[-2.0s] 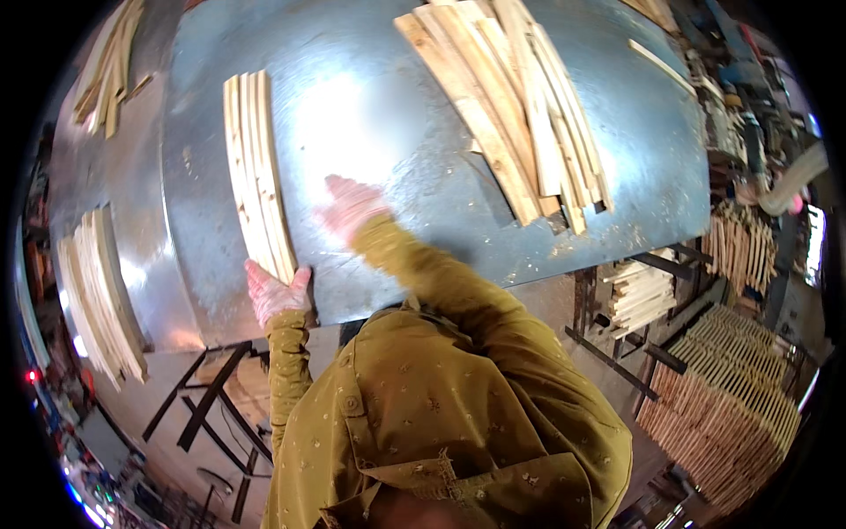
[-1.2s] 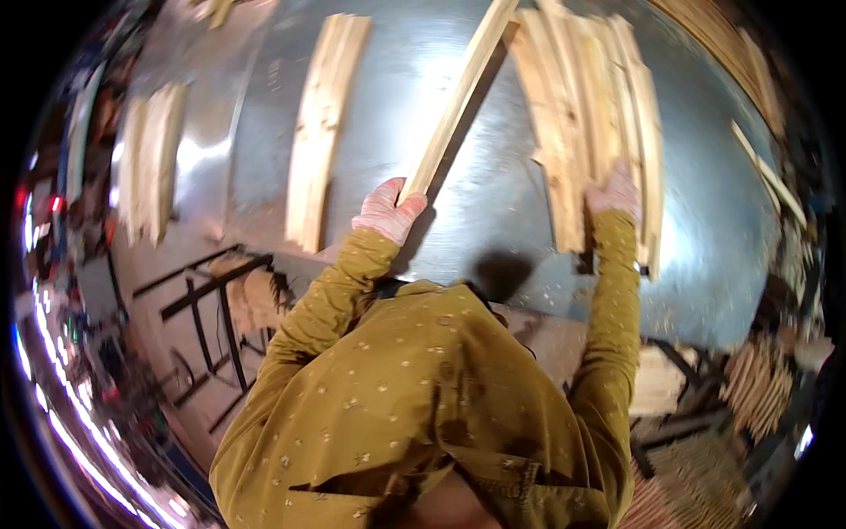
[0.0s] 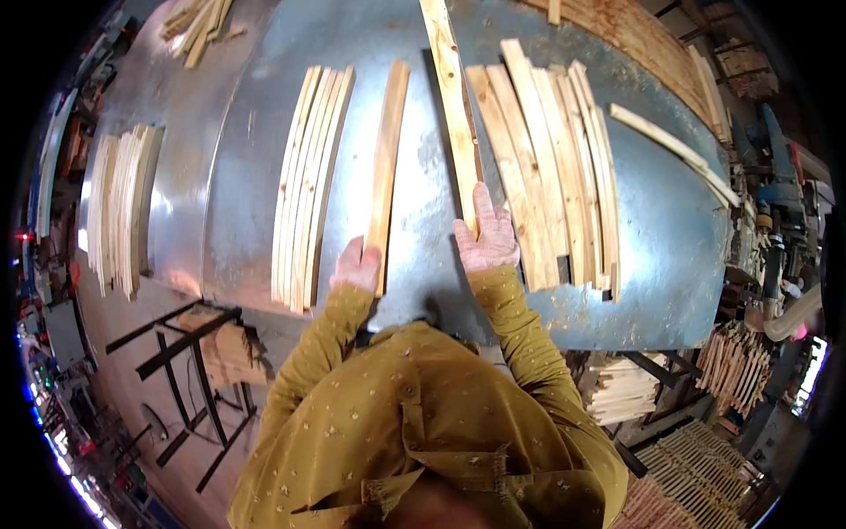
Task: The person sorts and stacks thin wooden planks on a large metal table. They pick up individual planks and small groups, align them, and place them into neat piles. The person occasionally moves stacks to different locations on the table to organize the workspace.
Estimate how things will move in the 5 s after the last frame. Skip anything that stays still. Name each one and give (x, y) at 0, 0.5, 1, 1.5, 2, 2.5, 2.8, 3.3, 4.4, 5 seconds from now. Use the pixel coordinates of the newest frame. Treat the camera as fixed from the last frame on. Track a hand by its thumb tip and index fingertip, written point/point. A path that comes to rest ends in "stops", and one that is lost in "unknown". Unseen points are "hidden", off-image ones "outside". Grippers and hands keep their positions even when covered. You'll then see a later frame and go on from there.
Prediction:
pale wooden plank: (386, 172) (348, 161) (342, 158) (342, 158) hidden hidden hidden hidden hidden hidden
wooden plank with bark edge: (455, 106) (459, 12) (472, 68) (377, 187) (335, 317) (346, 500) (418, 493) hidden hidden hidden
curved wooden plank: hidden hidden hidden (515, 169) (501, 161) (477, 137) (450, 149) (467, 215) (351, 189) (345, 203)
row of curved wooden planks: (304, 185) (304, 185) (304, 185) (304, 185) (304, 185) (304, 185) (304, 185) (304, 185) (304, 185) (327, 196)
left hand: (373, 249)/(366, 238) (337, 263)/(320, 243) (334, 252)/(293, 223) (357, 220)/(339, 191) (341, 363)/(342, 313) (370, 486)/(368, 489) (419, 484)/(423, 483) (376, 483)/(365, 478) (276, 292)/(251, 292) (310, 302)/(300, 314)
right hand: (459, 224)/(484, 184) (464, 100)/(506, 64) (484, 142)/(512, 108) (519, 220)/(558, 183) (518, 253)/(530, 218) (467, 223)/(468, 218) (456, 203)/(466, 209) (487, 264)/(483, 253) (337, 275)/(367, 232) (354, 65)/(359, 41)

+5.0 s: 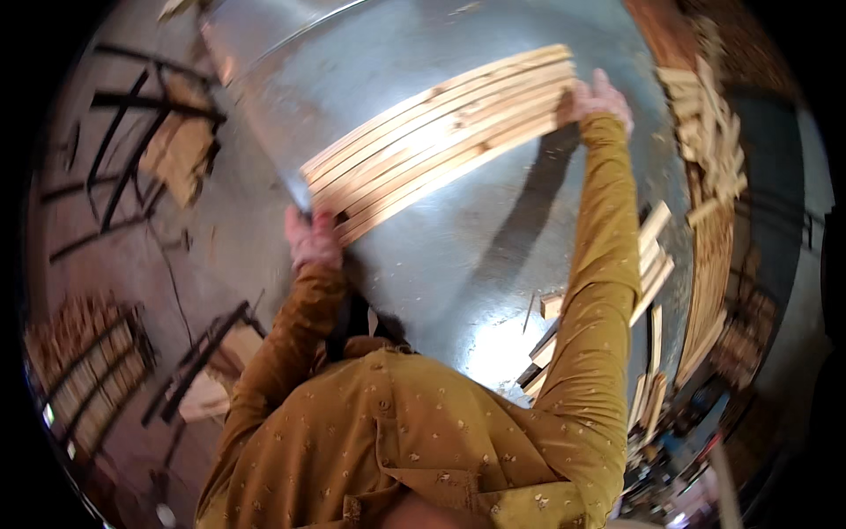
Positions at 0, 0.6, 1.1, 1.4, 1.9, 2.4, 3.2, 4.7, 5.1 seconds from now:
thin curved wooden plank: (449, 152) (366, 171) (327, 33) (329, 48) stops
pale wooden plank: (590, 258) (590, 258) (590, 258) (597, 262) (548, 256) (550, 241) (488, 149) hidden hidden
pale wooden plank: hidden hidden hidden hidden (599, 306) (567, 281) (497, 157) hidden hidden
small bunch of wooden planks: hidden hidden hidden hidden hidden (604, 331) (590, 319) (581, 302) (560, 270)
left hand: (321, 206)/(293, 201) (173, 241)/(194, 204) (265, 96)/(257, 78) (378, 118)/(368, 82) (553, 301)/(552, 322) (506, 334)/(492, 279) (393, 217)/(385, 169) (402, 230)/(404, 199) (480, 306)/(479, 261)
right hand: (581, 83)/(601, 74) (606, 149)/(645, 141) (547, 327)/(588, 335) (549, 339)/(571, 336) (545, 348)/(582, 337) (536, 308)/(551, 290) (547, 353)/(568, 329) (548, 305)/(520, 276) (513, 272)/(505, 260)

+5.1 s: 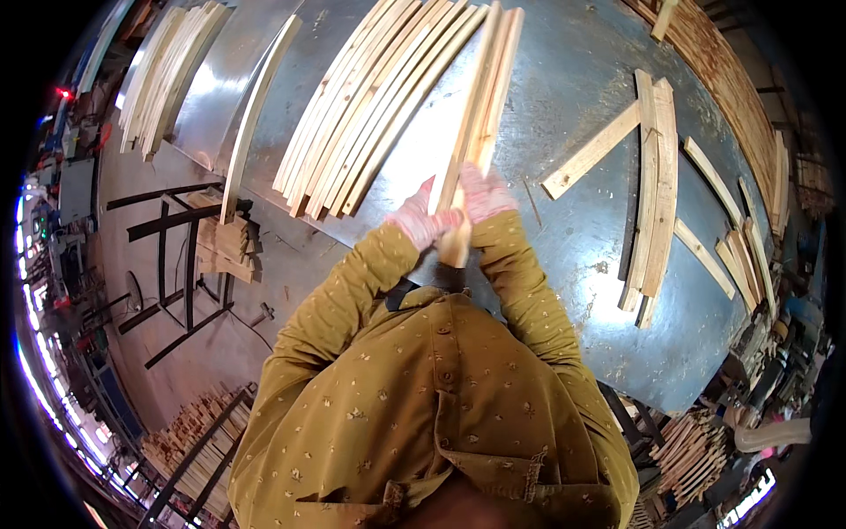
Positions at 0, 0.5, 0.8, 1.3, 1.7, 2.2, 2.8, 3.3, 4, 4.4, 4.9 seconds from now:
small bunch of wooden planks: (476, 126) (450, 112) (426, 96) (431, 91) (431, 91) hidden hidden hidden hidden hidden hidden
flat wooden plank: (592, 149) (592, 149) (592, 149) (595, 141) (550, 135) (429, 102) (429, 102) hidden hidden hidden hidden
curved wooden plank: hidden hidden hidden (654, 193) (626, 154) (585, 170) (530, 145) (277, 82) (264, 112) stops
curved wooden plank: hidden hidden hidden (671, 200) (637, 159) (602, 163) (559, 148) (456, 113) (448, 101) (448, 101) hidden
knotty wooden plank: hidden hidden hidden hidden hidden hidden hidden hidden (652, 197) (571, 204) (505, 155)
pale wooden plank: hidden hidden hidden hidden hidden hidden (652, 175) (652, 175) (657, 175) (634, 217) (627, 158)
tan wooden plank: hidden hidden hidden hidden hidden hidden hidden hidden (668, 196) (662, 190) (567, 177)
left hand: (452, 208)/(444, 175) (413, 201)/(400, 179) (323, 157)/(302, 156) (456, 146)/(464, 139) (519, 180)/(518, 184) (464, 187)/(439, 152) (524, 204)/(526, 197) (258, 178)/(244, 151) (383, 164)/(375, 127) (592, 262)/(581, 259) (501, 179)/(523, 205)
right hand: (476, 166)/(474, 165) (425, 157)/(456, 146) (388, 151)/(433, 137) (543, 163)/(562, 161) (621, 252)/(659, 232) (565, 204)/(556, 184) (542, 189)/(528, 172) (439, 152)/(451, 157) (627, 263)/(667, 257) (616, 247)/(596, 232) (547, 213)/(545, 207)

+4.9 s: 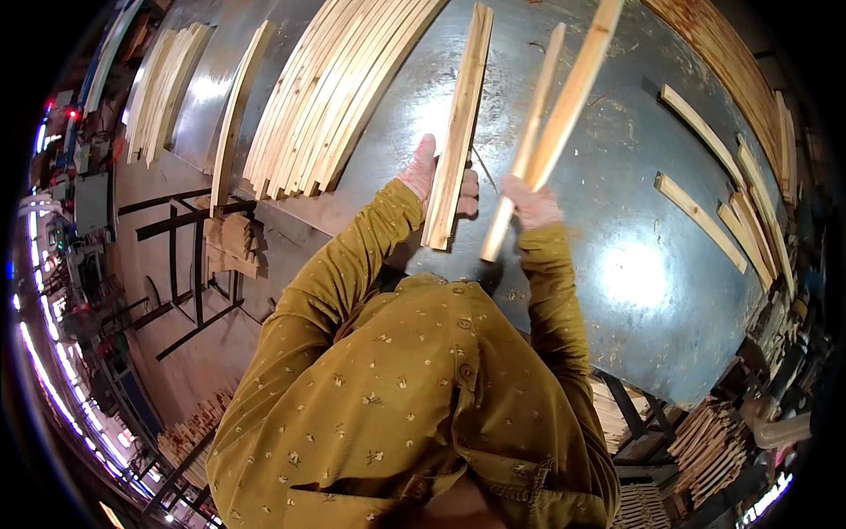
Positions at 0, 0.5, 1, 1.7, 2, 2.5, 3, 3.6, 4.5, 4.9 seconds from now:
thin curved wooden plank: (231, 112) (231, 112) (231, 112) (231, 112) (231, 112) (231, 112) (244, 94) (152, 106) (118, 164) (127, 269)
curved wooden plank: (239, 115) (239, 115) (239, 115) (239, 115) (239, 115) (239, 115) (249, 94) (150, 107) (115, 163) (125, 263)
knotty wooden plank: (459, 126) (459, 121) (332, 94) (314, 59) (299, 59) (303, 69) hidden hidden hidden hidden
pale wooden plank: (571, 99) (453, 113) (274, 96) outside outside outside hidden hidden hidden hidden
tan wooden plank: (525, 139) (485, 104) (413, 78) (372, 81) (372, 81) (372, 81) hidden hidden hidden hidden
left hand: (430, 142)/(471, 170) (442, 174)/(441, 154) (304, 179)/(330, 152) (252, 87)/(297, 81) (278, 95)/(284, 90) (256, 110)/(284, 102) (244, 160)/(227, 143) (151, 125)/(142, 118) (124, 173)/(108, 179) (144, 267)/(137, 287)
right hand: (501, 176)/(507, 173) (455, 187)/(465, 186) (374, 174)/(402, 154) (401, 21)/(420, 20) outside (322, 139)/(334, 117) (399, 127)/(419, 104) (312, 108)/(335, 80) (248, 76)/(261, 55) (215, 98)/(219, 81)

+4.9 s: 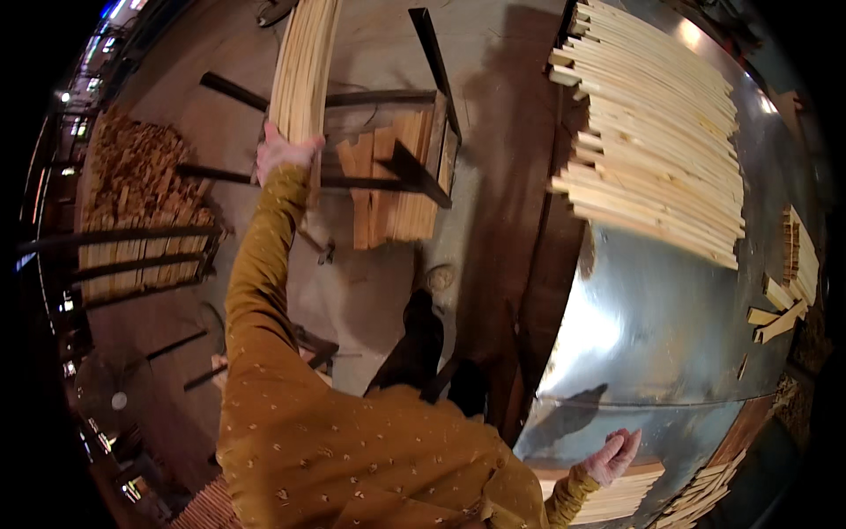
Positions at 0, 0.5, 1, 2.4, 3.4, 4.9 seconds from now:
thin curved wooden plank: (301, 93) (417, 130) (405, 147) stops
curved wooden plank: (312, 93) (424, 127) (539, 358) hidden hidden hidden
row of curved wooden planks: (601, 492) (601, 492) (601, 492) (621, 477) (661, 276) (661, 276)
pair of wooden planks: hidden hidden hidden hidden (632, 354) (677, 213)
left hand: (321, 141)/(273, 125) (407, 175)/(390, 155) (577, 423)/(600, 410) (589, 452)/(625, 420) (583, 373)/(609, 338) (608, 286)/(606, 223)
right hand: (619, 439)/(637, 431) (563, 443)/(579, 435) outside (577, 483)/(589, 480) (589, 343)/(604, 342) (619, 284)/(642, 309)

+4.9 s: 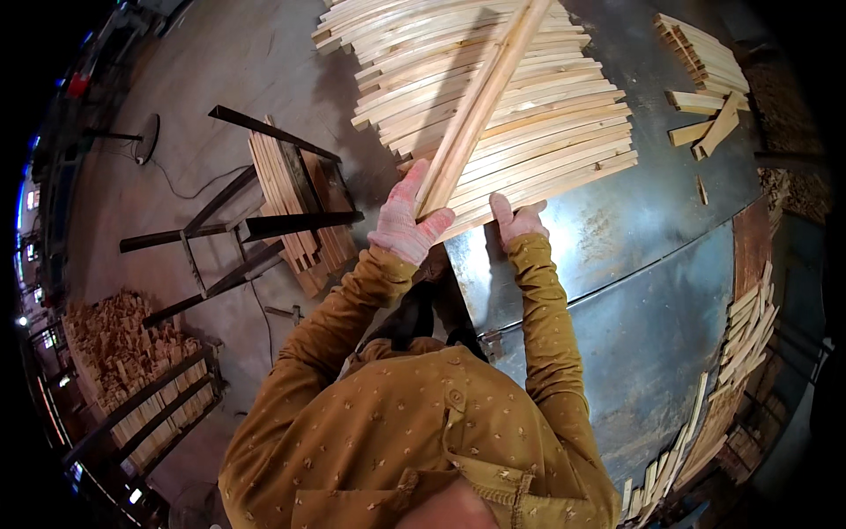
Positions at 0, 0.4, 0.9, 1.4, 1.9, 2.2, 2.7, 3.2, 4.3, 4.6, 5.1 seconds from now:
pair of wooden planks: (478, 106) (595, 164) (683, 379) hidden hidden hidden hidden hidden hidden hidden hidden
curved wooden plank: hidden hidden (648, 506) (648, 506) (647, 493) (650, 508) (663, 493) (666, 467) (656, 448) (645, 466) (634, 491)
tan wooden plank: hidden hidden (669, 431) (669, 431) (669, 431) (669, 431) (682, 433) (645, 469) stops
pale wooden plank: hidden hidden hidden hidden (657, 484) (657, 484) (639, 465) (646, 465) (659, 421) (646, 454) (637, 453)
long curved wooden plank: hidden hidden (702, 394) (702, 394) (702, 394) (702, 394) (702, 394) (702, 394) (653, 418) (658, 438) (618, 428)
left hand: (451, 214)/(419, 165) (517, 293)/(504, 232) (602, 427)/(605, 408) (643, 436)/(637, 431) (622, 455)/(610, 447) (597, 483)/(594, 473) (613, 472)/(607, 462) (597, 462)/(593, 447) (573, 423)/(566, 416) (573, 437)/(570, 427) (590, 476)/(588, 444)
right hand: (496, 197)/(546, 202) (541, 247)/(544, 226) (610, 415)/(624, 400) (610, 471)/(614, 471) (605, 458)/(615, 458) (643, 475)/(655, 476) (648, 446)/(663, 441) (647, 451)/(657, 435) (630, 442)/(649, 431) (626, 457)/(636, 450) (609, 453)/(619, 443)

